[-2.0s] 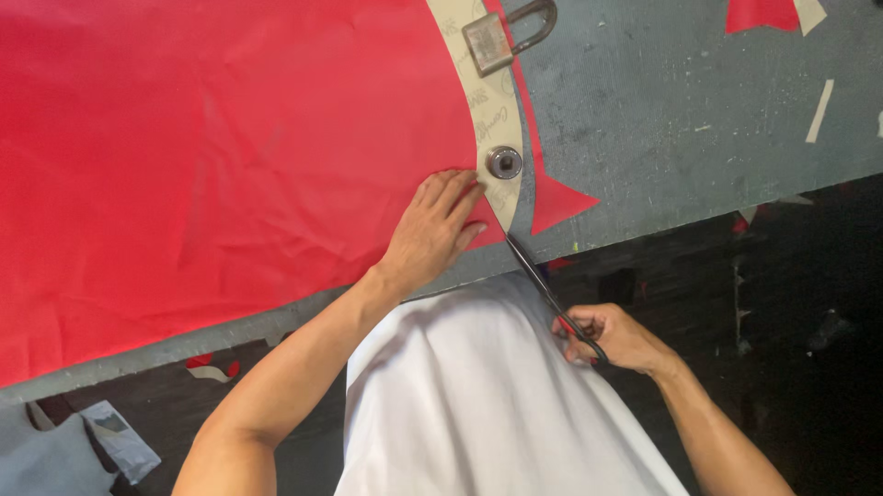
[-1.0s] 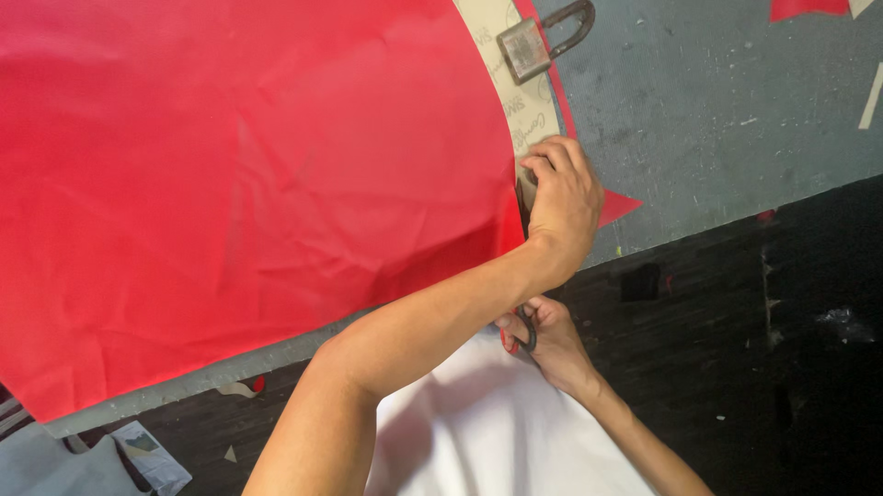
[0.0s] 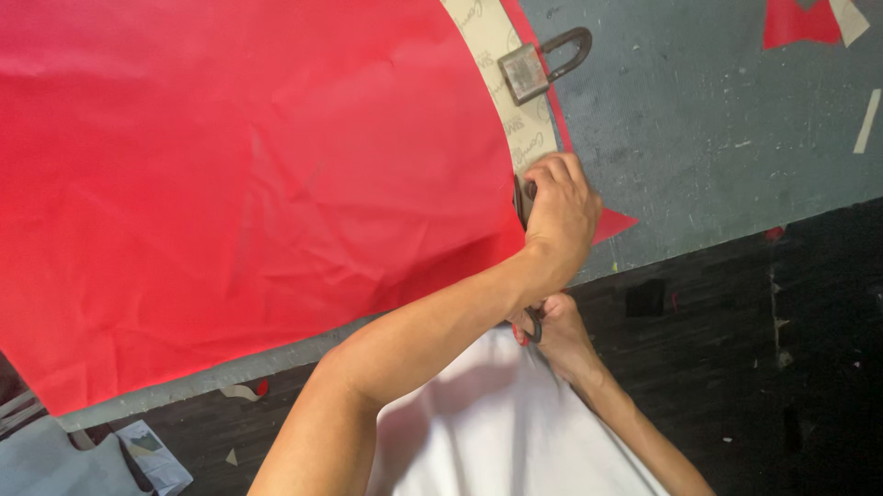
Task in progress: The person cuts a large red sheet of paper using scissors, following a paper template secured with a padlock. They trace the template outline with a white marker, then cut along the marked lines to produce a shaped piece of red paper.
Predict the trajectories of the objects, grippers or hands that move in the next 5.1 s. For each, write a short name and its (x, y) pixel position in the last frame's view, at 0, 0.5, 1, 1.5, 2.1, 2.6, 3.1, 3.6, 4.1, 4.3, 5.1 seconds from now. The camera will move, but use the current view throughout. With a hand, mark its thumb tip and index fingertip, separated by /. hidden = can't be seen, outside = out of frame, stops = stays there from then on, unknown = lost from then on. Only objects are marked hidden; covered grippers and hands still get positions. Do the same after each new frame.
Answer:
scissors with red and black handles: (521, 215) (516, 214) (515, 211) (519, 200) (525, 191) (519, 178) (512, 171) (559, 245) (529, 188) (529, 184) (515, 154)
left hand: (561, 208)/(547, 181) (561, 212)/(549, 180) (565, 214)/(553, 183) (567, 232)/(559, 190) (575, 221)/(561, 197) (605, 189)/(570, 183) (605, 184)/(574, 182) (548, 148)/(557, 129) (408, 43)/outside stops
right hand: (506, 308)/(513, 318) (515, 302)/(523, 301) (530, 301)/(538, 308) (538, 289)/(550, 292) (545, 274)/(556, 273) (544, 272)/(562, 277) (548, 268)/(560, 266) (534, 252)/(533, 250) (525, 240)/(530, 239) (526, 238)/(530, 237) (518, 207)/(520, 208)

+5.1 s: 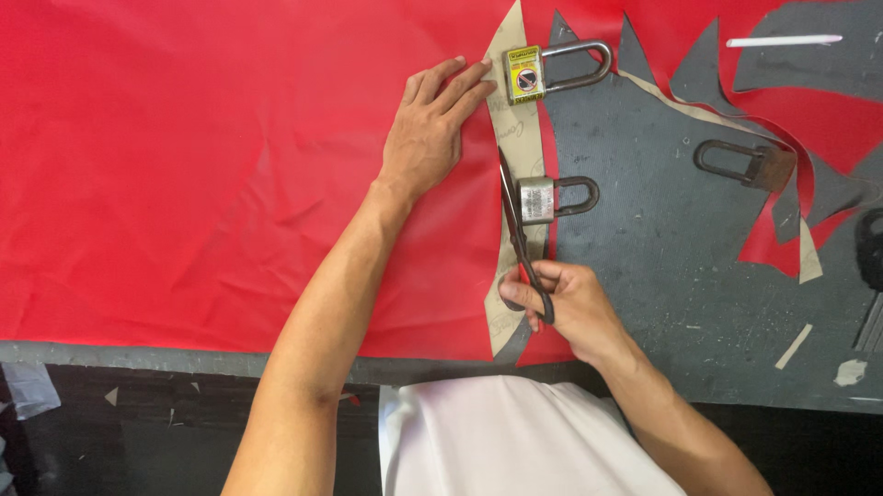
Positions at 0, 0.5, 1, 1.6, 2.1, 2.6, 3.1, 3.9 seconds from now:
scissors with red and black handles: (519, 240) (515, 218) (511, 194) (509, 186) (505, 178) (501, 173) (498, 159) (487, 162)
left hand: (459, 111)/(487, 81) (456, 112)/(484, 80) (449, 108)/(485, 63) (438, 120)/(474, 41) (435, 130)/(473, 33) (431, 123)/(471, 28) (466, 30)/(512, 23) (491, 19)/(541, 23)
right hand: (506, 288)/(506, 287) (502, 265)/(502, 264) (501, 245)/(503, 244) (497, 234)/(498, 230) (492, 228)/(497, 226) (488, 218)/(492, 218) (473, 199)/(479, 213) (454, 194)/(455, 202)

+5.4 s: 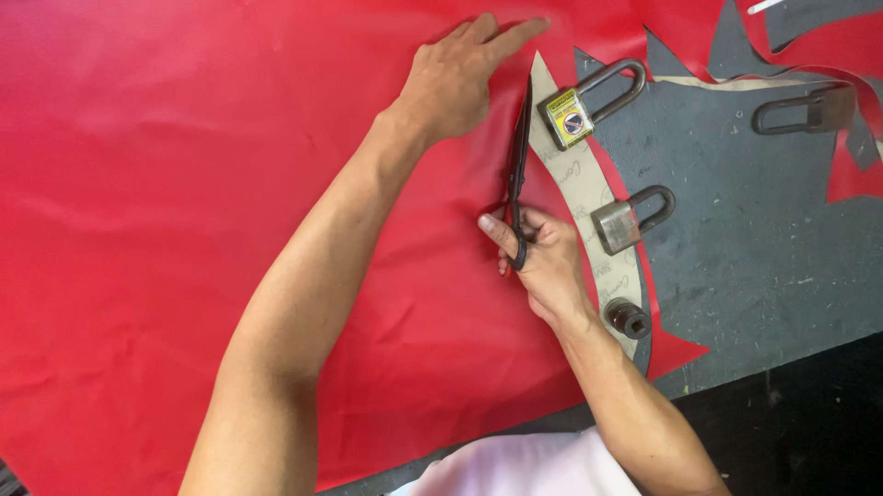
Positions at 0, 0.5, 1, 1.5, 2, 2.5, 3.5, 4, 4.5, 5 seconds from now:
scissors with red and black handles: (516, 183) (522, 152) (530, 309) (598, 336) (708, 228) (753, 228) (845, 201) stops
curved beige template: (588, 193) (588, 193) (588, 193) (588, 193) (588, 193) (588, 193) (588, 217) (567, 232) (548, 231) (548, 231)
silver padlock: (628, 222) (628, 222) (628, 222) (628, 222) (639, 180) (706, 182) (744, 144) stops
padlock with yellow label: (582, 109) (582, 109) (582, 109) (619, 73) (682, 119) outside stops
white marking pen: (763, 6) (763, 6) (763, 6) (763, 6) (763, 6) (763, 6) outside outside (722, 296) (709, 318)
left hand: (474, 79)/(539, 18) (472, 75)/outside (516, 63)/outside (564, 102)/(561, 31) (582, 138)/(569, 98) (637, 158)/(623, 118) (575, 292)/(569, 259) (529, 283)/(515, 270) (629, 336)/(611, 298) (637, 352)/(631, 279)
right hand: (482, 222)/(490, 228) (488, 186)/(494, 200) (507, 376)/(522, 355) (586, 389)/(597, 371) (726, 297)/(753, 257) (818, 283)/(843, 220) outside (841, 90)/(850, 77) (686, 300)/(668, 290) (673, 318)/(656, 309)

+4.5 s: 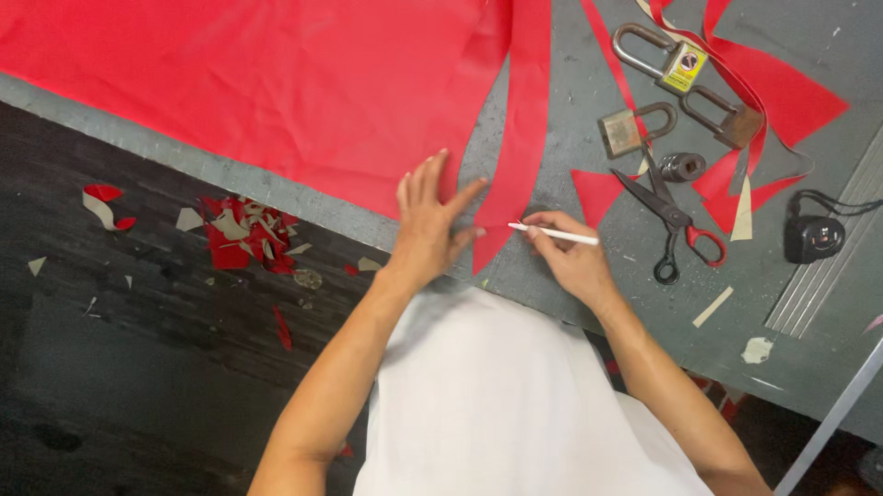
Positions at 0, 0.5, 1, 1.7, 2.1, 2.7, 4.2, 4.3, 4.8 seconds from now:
curved beige template: (465, 90) (465, 90) (465, 90) (465, 90) (468, 111) (541, 81) hidden hidden hidden
curved red cut-out piece: (527, 103) (527, 103) (527, 103) (527, 103) (527, 103) (510, 239) hidden hidden hidden
white marking pen: (555, 233) (532, 225) (538, 226) (584, 222) (640, 293) (645, 317) outside outside outside
long metal ruler: (837, 413) (837, 413) (837, 413) (837, 413) (837, 413) (837, 413) (837, 413) (837, 413) outside
left hand: (479, 229)/(481, 178) (480, 260)/(504, 189) (478, 263)/(503, 187) (481, 251)/(500, 179) (439, 167)/(435, 107) (538, 178)/(544, 113) (530, 247)/(550, 228) (528, 250)/(547, 230) (530, 258)/(542, 232)
right hand: (532, 230)/(526, 222) (514, 225)/(506, 206) (519, 225)/(515, 211) (553, 209)/(559, 199) (595, 268)/(602, 257) (592, 287)/(599, 276) outside outside (859, 316)/outside

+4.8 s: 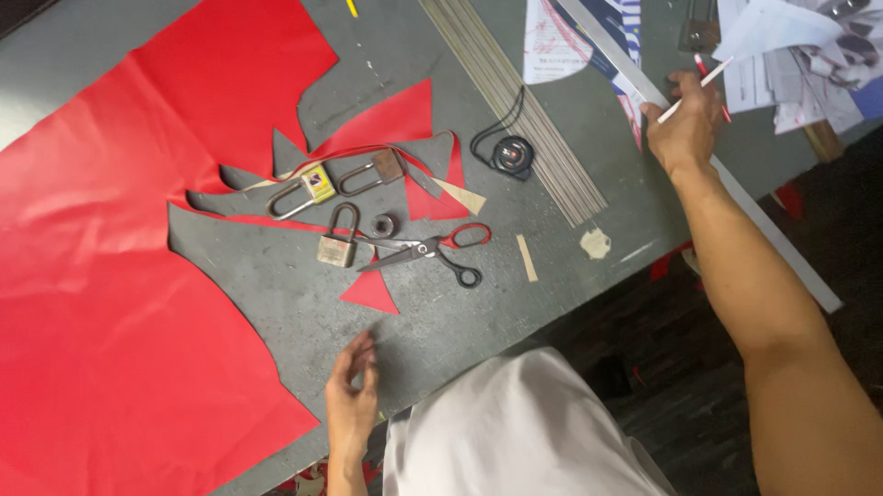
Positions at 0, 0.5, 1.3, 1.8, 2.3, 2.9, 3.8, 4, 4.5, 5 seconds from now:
white marking pen: (695, 90) (708, 92) (648, 49) (644, 46) (556, 106) (366, 281) (322, 335) (301, 369) (307, 352) (302, 369)
long metal ruler: (697, 145) (639, 49) (529, 137) stops
pointed blue and white paper template: (628, 41) (628, 41) (628, 41) (614, 10) (495, 153) (324, 358) (204, 378) (196, 366) (213, 360) (223, 356)
bunch of white and navy paper templates: (559, 47) (559, 47) (559, 47) (585, 36) (497, 60) (306, 315) (295, 273) stops
left hand: (372, 364)/(365, 337) (367, 366)/(357, 344) (376, 358)/(366, 337) (375, 356)/(366, 334) (373, 336)/(365, 317) (327, 325)/(317, 315) (224, 369)/(200, 348) (222, 346)/(194, 318) (244, 330)/(224, 297) (234, 337)/(210, 329)
right hand: (652, 112)/(672, 86) (670, 100)/(677, 92) (592, 55)/(653, 23) (595, 67)/(626, 35) (522, 90)/(533, 53) (343, 324)/(329, 283) (301, 348)/(293, 326) (283, 384)/(271, 361) (280, 364)/(280, 330) (279, 383)/(275, 354)

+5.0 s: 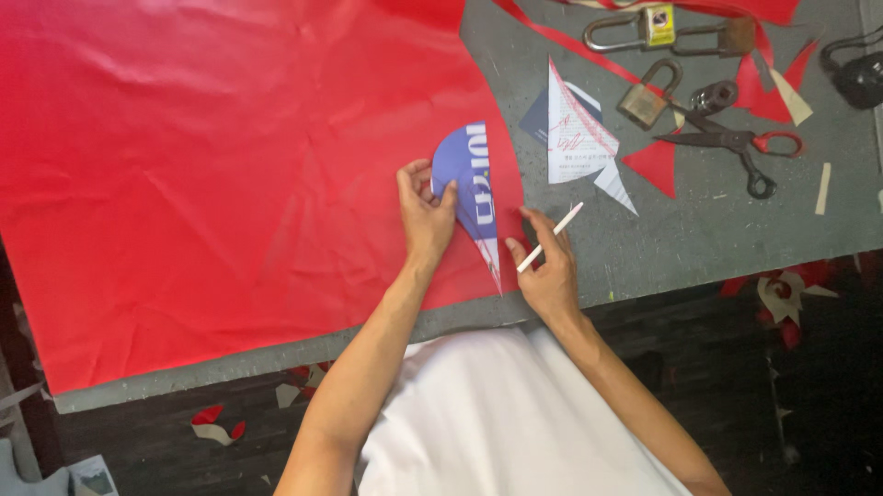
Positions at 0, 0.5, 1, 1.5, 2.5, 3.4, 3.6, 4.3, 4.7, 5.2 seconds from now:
white marking pen: (549, 237) (535, 228) (517, 273) (581, 254) (584, 248) (579, 248) (581, 250) (582, 245) (584, 243) (765, 109)
pointed blue and white paper template: (469, 190) (476, 233) (471, 205) (488, 215) (496, 205) (495, 210) (496, 210) (497, 207) stops
left hand: (452, 182)/(429, 163) (480, 231)/(504, 214) (446, 246)/(450, 243) (485, 261)/(477, 206) (491, 258)/(493, 195) (495, 262)/(491, 198) (494, 263)/(491, 201) (496, 262)/(493, 198) stops
right hand: (510, 243)/(526, 210) (496, 242)/(505, 200) (493, 277)/(486, 265) (544, 250)/(548, 235) (533, 255)/(556, 223) (525, 263)/(551, 223) (529, 261)/(555, 225) (523, 266)/(554, 218) (524, 264)/(554, 217) (699, 103)/(746, 74)

